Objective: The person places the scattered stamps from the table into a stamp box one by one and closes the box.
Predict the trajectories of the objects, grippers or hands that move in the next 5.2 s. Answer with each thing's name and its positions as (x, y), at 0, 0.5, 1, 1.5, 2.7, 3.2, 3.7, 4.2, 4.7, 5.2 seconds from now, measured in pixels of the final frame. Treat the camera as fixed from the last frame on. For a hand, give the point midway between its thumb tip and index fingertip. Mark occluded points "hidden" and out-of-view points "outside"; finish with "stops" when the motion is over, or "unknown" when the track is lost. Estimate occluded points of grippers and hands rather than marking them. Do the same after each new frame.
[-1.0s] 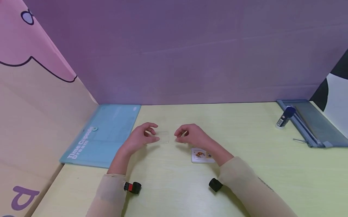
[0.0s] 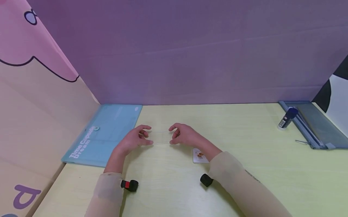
clear plastic box lid: (162, 137) (162, 137) (161, 138) (160, 139) (169, 139) (176, 138) (184, 142) (190, 145) (199, 148) (204, 153)
left hand: (160, 134) (160, 137) (161, 138) (161, 138) (168, 136) (175, 138) (182, 140) (188, 143) (195, 147) (200, 151)
right hand: (177, 136) (176, 136) (175, 138) (175, 138) (183, 137) (191, 138) (198, 140) (205, 145) (213, 148) (218, 152)

